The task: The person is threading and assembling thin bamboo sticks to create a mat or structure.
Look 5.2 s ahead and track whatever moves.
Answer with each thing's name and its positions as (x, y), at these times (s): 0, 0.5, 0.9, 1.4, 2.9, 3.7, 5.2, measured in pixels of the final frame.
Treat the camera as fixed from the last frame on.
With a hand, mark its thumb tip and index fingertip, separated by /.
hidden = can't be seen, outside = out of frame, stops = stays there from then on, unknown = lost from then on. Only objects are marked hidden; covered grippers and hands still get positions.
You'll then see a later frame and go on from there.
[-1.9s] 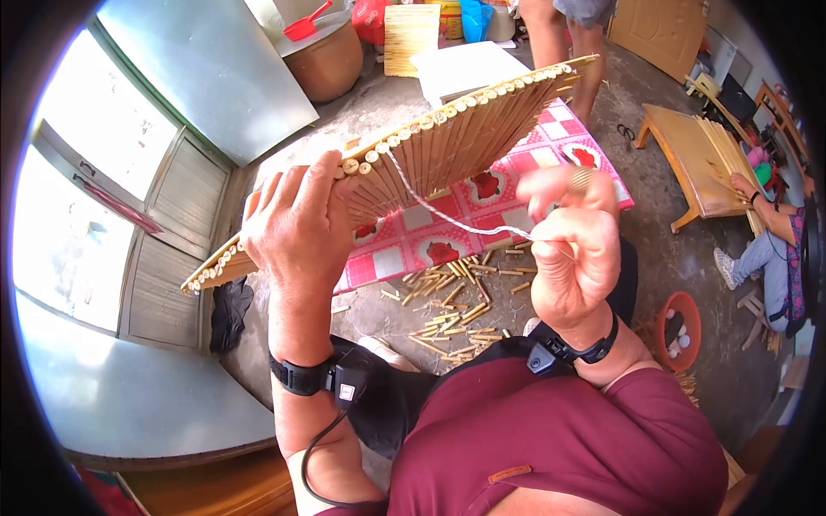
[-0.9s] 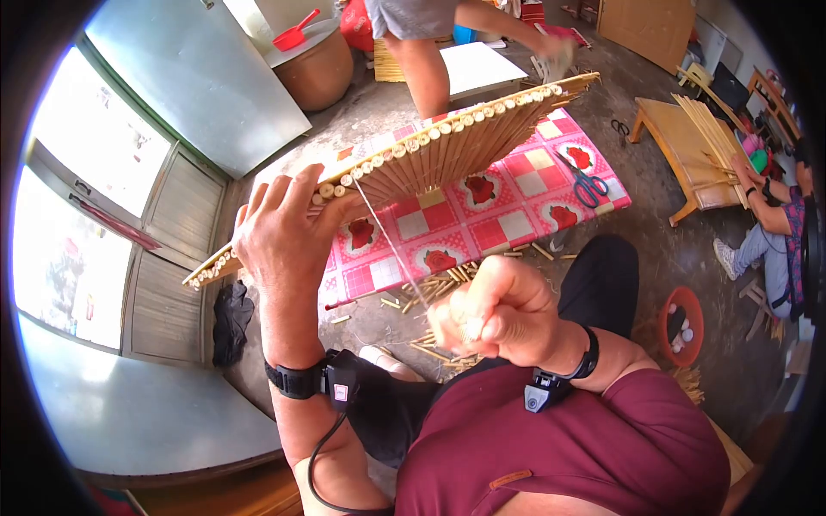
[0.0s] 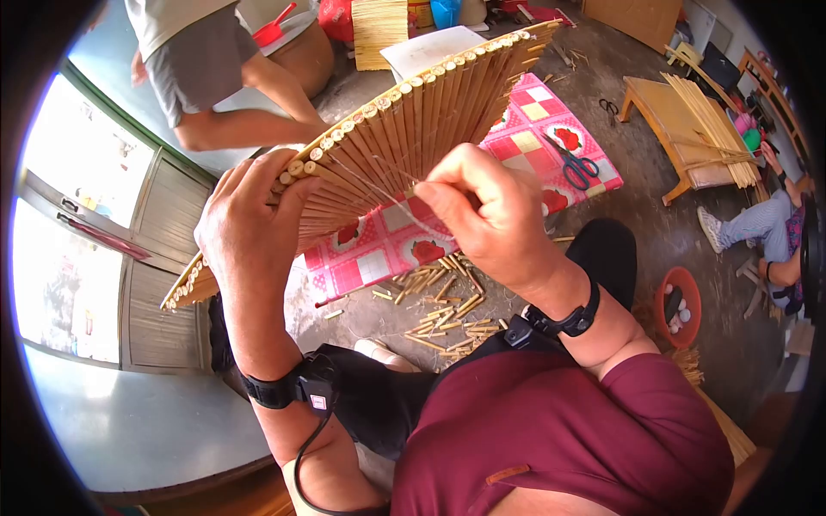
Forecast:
bamboo stick mat: (377, 152) (384, 174) (387, 174) (405, 214) (403, 243) (404, 242) (400, 218)
white string: (387, 193) (366, 198) (365, 197) hidden hidden hidden (400, 248)
metal sewing needle: (394, 169) (377, 223) (378, 224) (434, 263) hidden hidden (402, 258)
left hand: (309, 181)/(286, 158) (331, 207)/(307, 196) (335, 209)/(312, 199) (380, 255)/(373, 243) (399, 294)/(395, 280) (396, 297)/(393, 278) (366, 258)/(353, 243)
right hand: (424, 188)/(443, 192) (398, 240)/(371, 204) (396, 242)/(373, 204) (443, 269)/(422, 245) (448, 304)/(436, 286) (445, 303)/(434, 289) (433, 286)/(406, 255)

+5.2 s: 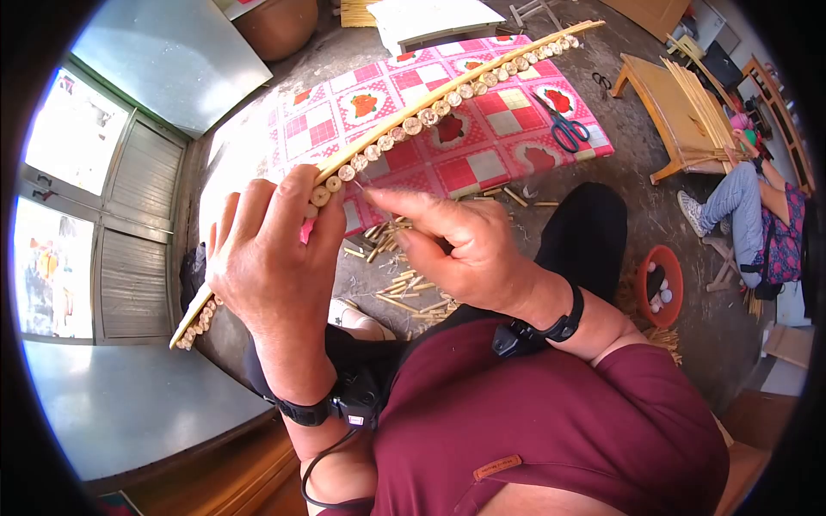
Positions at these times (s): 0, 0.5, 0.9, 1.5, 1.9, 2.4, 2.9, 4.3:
bamboo stick mat: (368, 146) (367, 153) (365, 161) (367, 169) (363, 173) (370, 170) hidden (365, 173)
left hand: (325, 195)/(309, 174) (329, 204)/(316, 181) (336, 214)/(321, 193) (346, 231)/(340, 208) stops
right hand: (405, 230)/(372, 190) (399, 228)/(373, 190) (405, 236)/(379, 202) (401, 234)/(391, 217) (413, 252)/(387, 219) (425, 269)/(389, 217) (423, 270)/(389, 219) (415, 265)/(384, 232)

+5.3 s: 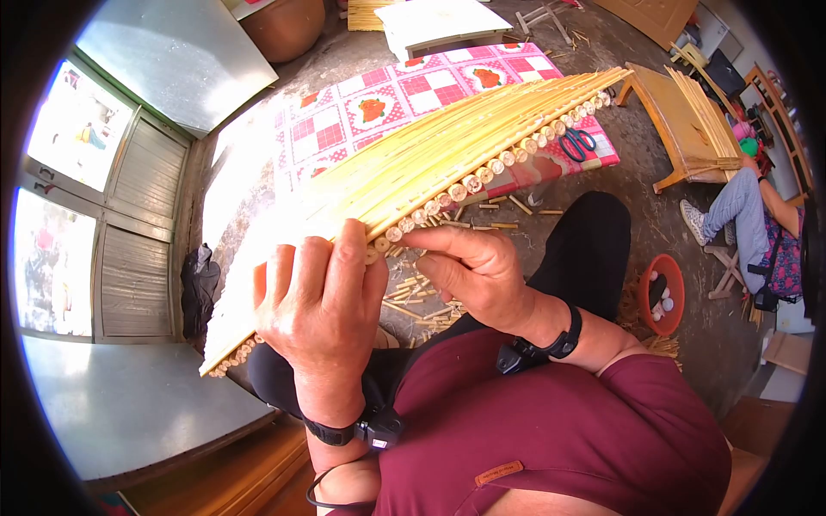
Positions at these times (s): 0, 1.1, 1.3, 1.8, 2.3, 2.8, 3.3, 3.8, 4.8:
bamboo stick mat: (387, 174) (382, 172) (385, 167) (385, 165) (391, 169) (375, 177) (364, 197) (360, 213) (368, 212)
metal sewing needle: hidden hidden hidden hidden (368, 212) hidden hidden hidden (391, 180)
left hand: (359, 252)/(355, 223) (345, 247)/(344, 216) (345, 238)/(345, 208) (349, 234)/(344, 207) (357, 243)/(352, 216) (379, 248)/(373, 230) (372, 248)/(390, 252) (378, 240)/(387, 244) (381, 231)/(391, 238)
right hand: (420, 264)/(396, 238) (423, 274)/(387, 237) (424, 261)/(391, 227) (405, 245)/(384, 221) (403, 245)/(399, 237) (439, 261)/(434, 257) (396, 241)/(392, 235) (360, 241)/(360, 239) (402, 187)/(403, 189)

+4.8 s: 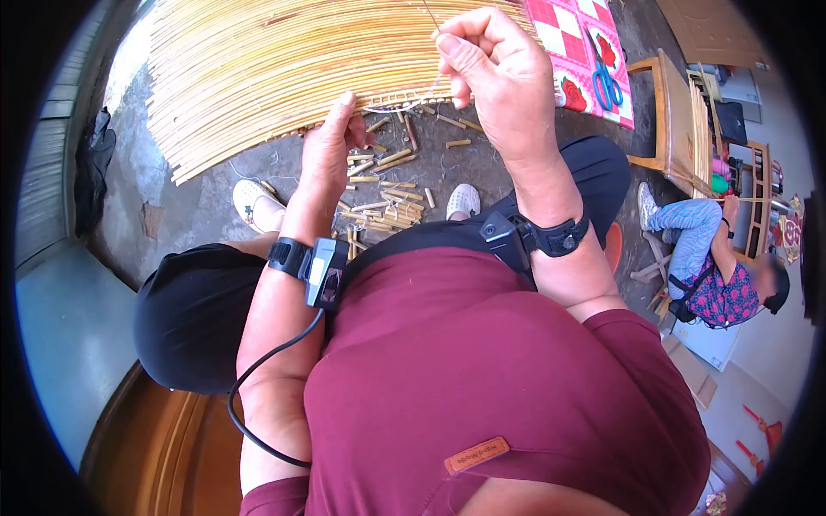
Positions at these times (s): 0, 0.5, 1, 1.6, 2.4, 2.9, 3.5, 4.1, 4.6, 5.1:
bamboo stick mat: (336, 62) (335, 59) (337, 62) (336, 65) (329, 63) (329, 62) (334, 66) (344, 61) (352, 63) (360, 60)
white string: (407, 104) (407, 68) (382, 122) (379, 119) hidden hidden hidden (377, 116) (371, 117) (365, 136)
metal sewing needle: (432, 18) (399, 65) (375, 105) (374, 104) hidden hidden hidden hidden hidden hidden
left hand: (348, 93)/(357, 107) (351, 94)/(358, 108) (333, 96)/(353, 111) (339, 94)/(360, 115) (339, 93)/(356, 112) (334, 93)/(348, 118) (338, 95)/(357, 116) (336, 95)/(357, 117) (337, 95)/(349, 128) (339, 94)/(361, 115)
right hand: (447, 36)/(448, 41) outside/(450, 8) (396, 98)/(400, 100) (388, 97)/(394, 98) (370, 94)/(371, 93) (349, 120)/(351, 117) (379, 151)/(377, 166) (369, 110)/(357, 123) (364, 99)/(358, 115) (372, 138)/(380, 146)

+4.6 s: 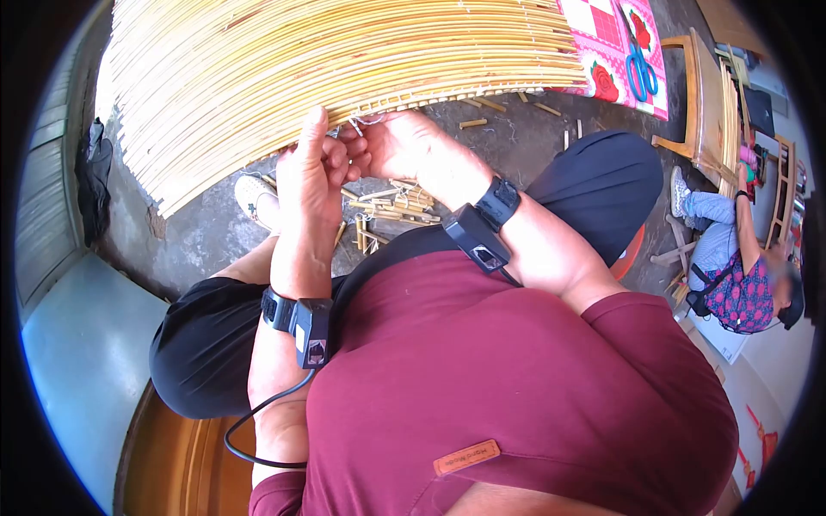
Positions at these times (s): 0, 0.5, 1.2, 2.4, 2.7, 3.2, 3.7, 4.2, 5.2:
bamboo stick mat: (329, 64) (339, 58) (348, 52) hidden hidden hidden hidden hidden hidden
white string: (361, 123) (365, 128) hidden hidden hidden hidden (679, 85) hidden hidden
left hand: (315, 107)/(334, 143) (317, 105)/(349, 122) (307, 104)/(352, 130) unknown
right hand: (351, 101)/(346, 121) (373, 129)/(383, 138) (373, 127)/(356, 139) (642, 438)/(624, 411) (614, 437)/(643, 410) (641, 417)/(651, 386) (712, 211)/(707, 208) unknown

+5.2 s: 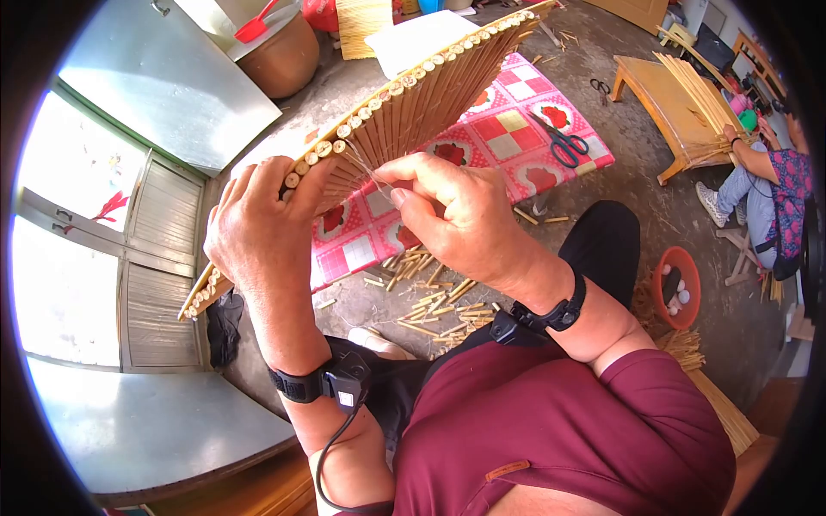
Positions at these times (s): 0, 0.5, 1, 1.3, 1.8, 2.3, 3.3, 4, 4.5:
bamboo stick mat: (377, 132) (377, 137) (375, 156) (379, 161) (396, 188) (390, 218) (373, 185) (394, 180) (382, 173)
white string: (360, 157) (366, 165) (379, 175) hidden hidden hidden hidden hidden (403, 217)
metal sewing needle: (377, 184) (376, 184) (387, 191) (392, 195) (401, 200) (413, 249) hidden (398, 231) hidden
left hand: (324, 169)/(286, 173) (338, 182)/(301, 187) (354, 196)/(317, 202) (372, 200)/(333, 213) (402, 242)/(368, 236) (404, 275)/(380, 261) (348, 220)/(335, 209) (359, 209)/(347, 202) (339, 207)/(320, 198)
right hand: (403, 195)/(392, 181) (401, 197)/(396, 185) (403, 208)/(398, 193) (400, 196)/(403, 187) (427, 227)/(434, 225) (424, 260)/(425, 266) (377, 228)/(380, 232) (417, 258)/(411, 253) (480, 298)/(473, 297)

